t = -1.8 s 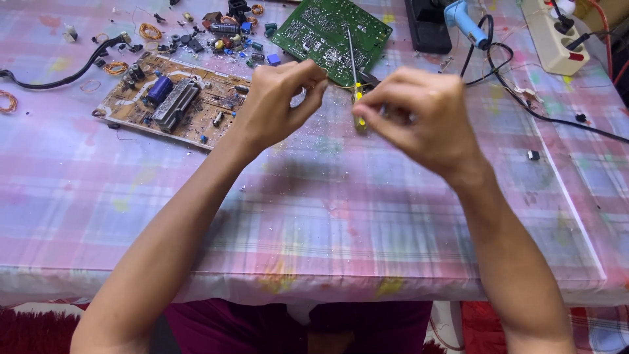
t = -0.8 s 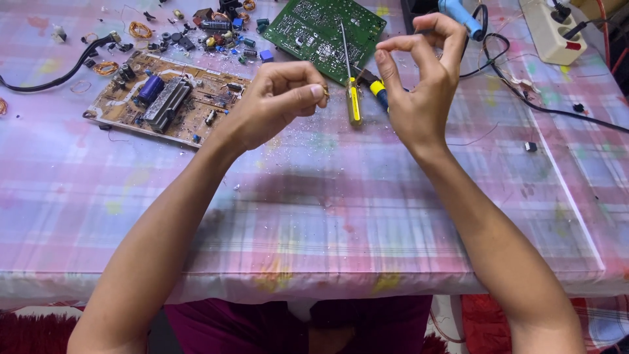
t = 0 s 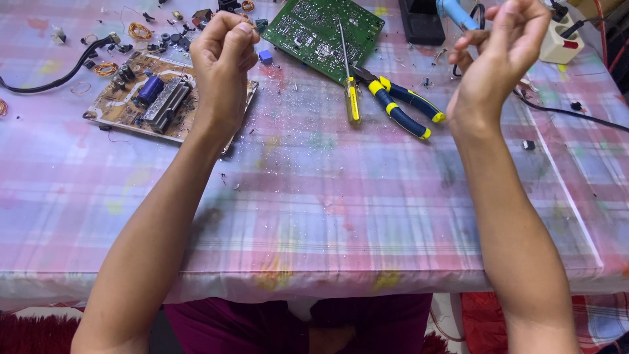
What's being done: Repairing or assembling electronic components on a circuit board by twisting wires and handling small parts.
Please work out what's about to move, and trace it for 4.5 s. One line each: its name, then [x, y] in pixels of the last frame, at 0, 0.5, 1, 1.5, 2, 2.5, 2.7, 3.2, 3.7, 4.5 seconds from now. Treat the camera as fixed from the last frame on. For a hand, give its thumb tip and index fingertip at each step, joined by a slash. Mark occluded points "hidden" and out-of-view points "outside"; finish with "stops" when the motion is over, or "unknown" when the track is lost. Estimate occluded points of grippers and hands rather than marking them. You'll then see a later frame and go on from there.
small coil of thin copper wire: [250, 24] [182, 16] [272, 37] [327, 86] [326, 82] [342, 85] [343, 84] [347, 81] [347, 82] [339, 91]
left hand: [249, 29]/[250, 38] [168, 18]/[186, 24] [270, 37]/[274, 51] [325, 87]/[321, 99] [318, 87]/[330, 91] [336, 111]/[349, 85] [340, 115]/[349, 86] [345, 109]/[352, 89] [344, 100]/[347, 89] [337, 97]/[344, 99]
right hand: [510, 5]/[504, 9] [584, 6]/[578, 5] [410, 42]/[416, 43] [332, 91]/[327, 74] [331, 92]/[331, 73] [349, 86]/[351, 69] [349, 87]/[353, 72] [352, 82]/[355, 73] [350, 83]/[353, 74] [347, 78]/[347, 73]

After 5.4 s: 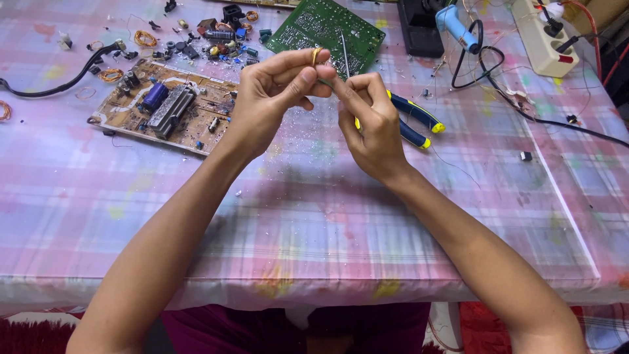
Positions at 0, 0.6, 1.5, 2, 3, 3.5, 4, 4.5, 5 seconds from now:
small coil of thin copper wire: [316, 57] [330, 71] [330, 68] [330, 68] [334, 66] [344, 83] [353, 99] [343, 67] [341, 71]
left hand: [314, 75]/[324, 54] [324, 87]/[332, 69] [328, 83]/[341, 64] [321, 81]/[329, 65] [331, 83]/[342, 61] [334, 104]/[344, 82] [347, 107]/[357, 105] [336, 90]/[348, 59] [328, 90]/[341, 67]
right hand: [347, 104]/[330, 72] [336, 101]/[331, 94] [336, 94]/[336, 92] [342, 92]/[340, 85] [331, 106]/[327, 105] [352, 97]/[349, 101] [361, 79]/[372, 78] [339, 98]/[337, 108] [341, 103]/[332, 100]

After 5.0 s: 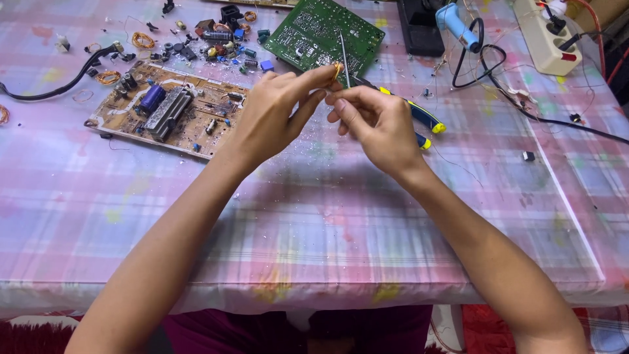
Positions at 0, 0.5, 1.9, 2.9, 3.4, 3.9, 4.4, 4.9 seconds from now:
small coil of thin copper wire: [336, 73] [343, 90] [327, 96] [323, 88] [315, 82] [316, 84] hidden hidden
left hand: [324, 92]/[337, 69] [334, 97]/[338, 91] [328, 101]/[324, 113] [322, 87]/[325, 97] [314, 80]/[317, 95] [314, 81]/[318, 96] [313, 116]/[306, 126] [345, 142]/[357, 120]
right hand: [337, 105]/[328, 102] [350, 85]/[363, 92] [417, 40]/[415, 45] [363, 75]/[375, 101] [416, 52]/[418, 65] [433, 99]/[425, 96] [386, 85]/[403, 93] [239, 63]/[233, 51]

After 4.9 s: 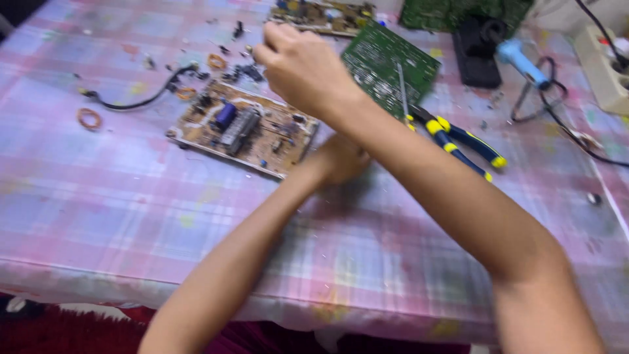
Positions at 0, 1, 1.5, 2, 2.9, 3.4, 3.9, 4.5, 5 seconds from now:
small coil of thin copper wire: hidden [358, 95] [345, 96] [345, 94] [353, 107] [357, 108] [355, 108] [355, 95] [356, 102]
left hand: [373, 147]/[384, 127] [358, 95]/[359, 97] [343, 97]/[352, 98] [346, 102]/[350, 98] [352, 112]/[351, 104] [359, 118]/[357, 91] [356, 112]/[357, 100] [352, 101]/[345, 98] [358, 108]/[353, 102]
right hand: [277, 70]/[272, 59] [356, 58]/[338, 61] [363, 102]/[356, 78] [373, 94]/[374, 75] [359, 105]/[355, 104] [366, 104]/[359, 106] [362, 104]/[359, 104] [371, 96]/[369, 81] [368, 100]/[366, 102]

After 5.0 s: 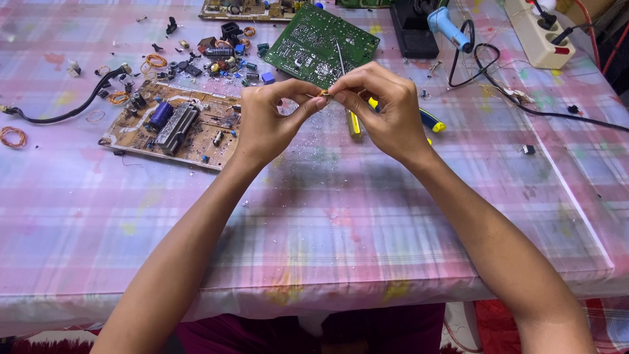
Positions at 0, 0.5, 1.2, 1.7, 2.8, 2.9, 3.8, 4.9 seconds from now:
small coil of thin copper wire: [324, 94] [330, 106] [328, 94] [329, 98] [329, 102] stops
right hand: [335, 92]/[333, 93] [335, 94]/[331, 95] [336, 93]/[335, 86] [333, 95]/[333, 95] [334, 98]/[333, 102] [333, 99]/[334, 100] [328, 103]/[331, 106] [333, 97]/[336, 101]

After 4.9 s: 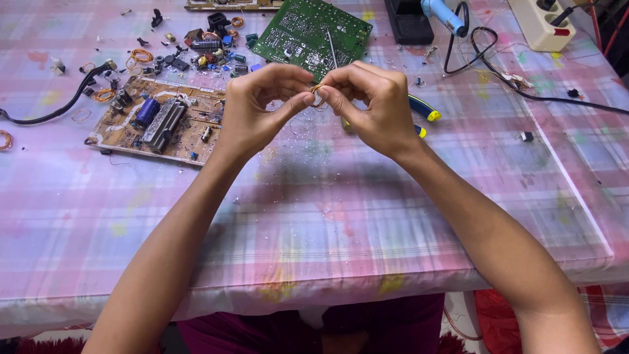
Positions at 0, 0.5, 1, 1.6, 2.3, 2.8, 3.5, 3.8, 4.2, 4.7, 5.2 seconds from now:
small coil of thin copper wire: [316, 95] [309, 93] [317, 93] [306, 83] [314, 92] [309, 85] [307, 87] [314, 91] [320, 93] stops
left hand: [317, 98]/[311, 80] [305, 87]/[307, 87] [316, 93]/[314, 86] [302, 79]/[300, 73] [310, 87]/[309, 82] [309, 86]/[305, 82] [308, 91]/[308, 87] [312, 95]/[311, 87] [321, 101]/[318, 94] [312, 97]/[308, 105] [313, 94]/[304, 110]
right hand: [319, 88]/[323, 93] [321, 94]/[317, 86] [319, 84]/[321, 89] [319, 93]/[308, 73] [320, 95]/[334, 60] [308, 101]/[312, 92] [315, 96]/[311, 87] [314, 99]/[315, 96] [325, 98]/[332, 99] [327, 109]/[340, 109] [324, 105]/[331, 105]

